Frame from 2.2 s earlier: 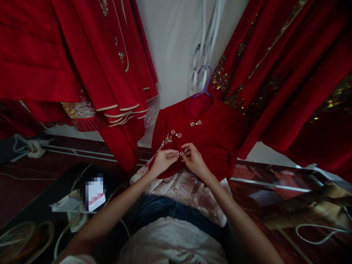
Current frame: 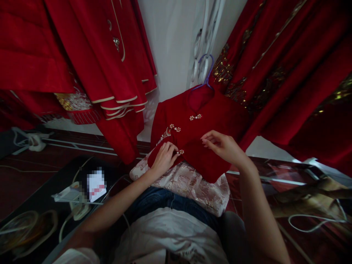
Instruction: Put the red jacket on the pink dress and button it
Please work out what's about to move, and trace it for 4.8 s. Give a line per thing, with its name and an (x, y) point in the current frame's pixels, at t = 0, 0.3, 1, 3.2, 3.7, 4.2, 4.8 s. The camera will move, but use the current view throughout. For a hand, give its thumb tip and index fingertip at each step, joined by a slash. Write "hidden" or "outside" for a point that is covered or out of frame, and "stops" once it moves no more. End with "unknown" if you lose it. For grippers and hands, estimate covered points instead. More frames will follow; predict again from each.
red jacket: (193, 133) (193, 133) (195, 134) (204, 102) (201, 105) (164, 136) (164, 136)
pink brocade dress: (184, 181) (184, 181) (184, 181) (184, 181) (184, 181) (191, 158) (189, 161)
left hand: (179, 154)/(179, 152) (179, 153)/(178, 152) (176, 133)/(178, 128) unknown
right hand: (204, 141)/(202, 140) (204, 140)/(202, 140) (209, 140)/(207, 139) (234, 103)/(238, 97) (235, 114)/(238, 111) (237, 108)/(239, 109) (238, 126)/(241, 130)

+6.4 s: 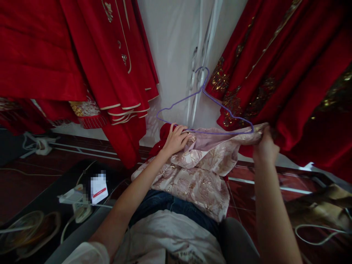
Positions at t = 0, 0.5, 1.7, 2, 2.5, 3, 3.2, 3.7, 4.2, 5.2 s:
red jacket: (162, 138) (162, 138) (162, 138) (162, 138) (162, 138) (162, 138) (162, 138) (154, 135) (149, 133) (175, 130)
pink brocade dress: (194, 169) (194, 165) (194, 170) (194, 169) (189, 163) stops
left hand: (190, 137)/(189, 137) (189, 135)/(189, 136) (198, 137)/(197, 140) (193, 128)/(192, 129) (152, 120)/(154, 125) (170, 103)/(170, 107) (178, 103)/(177, 106) unknown
right hand: (266, 126)/(262, 128) (291, 131)/(290, 131) (246, 108)/(245, 106) (236, 111)/(237, 114) (241, 108)/(240, 116) (238, 106)/(237, 111) (232, 107)/(230, 112) (234, 109)/(234, 117) (235, 108)/(234, 114) (204, 112)/(205, 118)

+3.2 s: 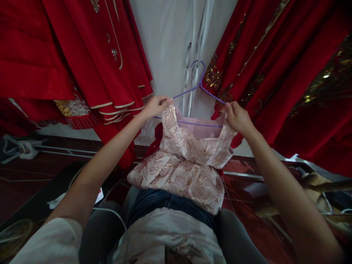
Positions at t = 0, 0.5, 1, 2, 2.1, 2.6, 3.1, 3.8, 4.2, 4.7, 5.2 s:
red jacket: (156, 137) (150, 135) (143, 133) (170, 130) (169, 129) (174, 122) (184, 110) (191, 111) (191, 111) (193, 123) (192, 120)
right hand: (225, 104)/(223, 109) (227, 106)/(228, 113) (229, 105)/(228, 111) (199, 110)/(199, 115) (195, 113)/(196, 117) (204, 107)/(204, 102) (250, 108)/(247, 103) (209, 130)/(207, 123) (203, 131)/(204, 118) (193, 130)/(189, 122) (190, 128)/(190, 123)

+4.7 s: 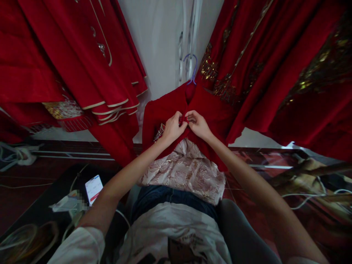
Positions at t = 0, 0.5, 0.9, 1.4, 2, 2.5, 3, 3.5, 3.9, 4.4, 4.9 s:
red jacket: (190, 117) (188, 114) (188, 115) (190, 114) (191, 114) (190, 118) (190, 126) stops
left hand: (183, 121)/(183, 118) (182, 122)/(178, 116) (182, 122)/(182, 120) (186, 122)/(185, 120) (186, 123)/(187, 121) (182, 125)/(189, 126) (206, 140)/(204, 136) (183, 131)/(181, 134) (173, 129)/(169, 127) (167, 126)/(162, 124) (165, 122)/(166, 122)
right hand: (190, 124)/(186, 117) (187, 123)/(187, 117) (189, 119)/(186, 116) (188, 120)/(187, 113) (189, 122)/(186, 112) (201, 133)/(205, 116) (203, 127)/(195, 120) (187, 133)/(189, 129) (184, 136)/(186, 132) (176, 127)/(178, 122) (171, 124)/(170, 118)

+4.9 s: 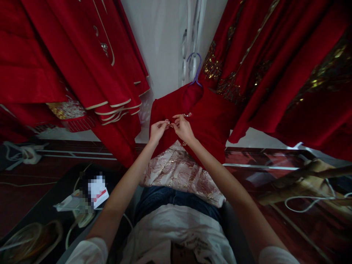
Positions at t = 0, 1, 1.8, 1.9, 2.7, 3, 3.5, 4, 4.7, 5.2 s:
left hand: (167, 122)/(169, 123) (171, 124)/(169, 124) (161, 147)/(162, 144) (165, 150)/(168, 146) (169, 154)/(165, 151) (171, 153)/(168, 148) (170, 151)/(170, 148) (170, 151)/(169, 148) (167, 150)/(167, 148) (173, 150)/(171, 149)
right hand: (174, 124)/(173, 119) (174, 123)/(172, 121) (184, 148)/(184, 141) (185, 147)/(185, 143) (175, 150)/(178, 144) (174, 150)/(174, 145) (175, 147)/(174, 145) (175, 147)/(173, 146) (188, 133)/(188, 132) (191, 132)/(191, 131)

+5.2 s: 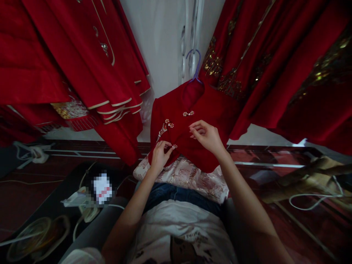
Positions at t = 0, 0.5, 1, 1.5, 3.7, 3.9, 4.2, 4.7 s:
red jacket: (189, 128) (189, 129) (189, 129) (190, 130) (194, 102) (192, 106) (157, 137) (157, 137)
pink brocade dress: (183, 176) (183, 176) (183, 176) (183, 176) (183, 176) (188, 154) stops
left hand: (174, 147)/(172, 147) (169, 129)/(170, 122) (172, 125)/(173, 124) (190, 116)/(190, 112) (161, 104)/(163, 105) (163, 101)/(164, 106) (168, 98)/(166, 104) (155, 110)/(150, 118)
right hand: (191, 129)/(191, 128) (194, 127)/(193, 127) (195, 127)/(194, 126) (197, 127)/(196, 126) (225, 84)/(235, 93) unknown

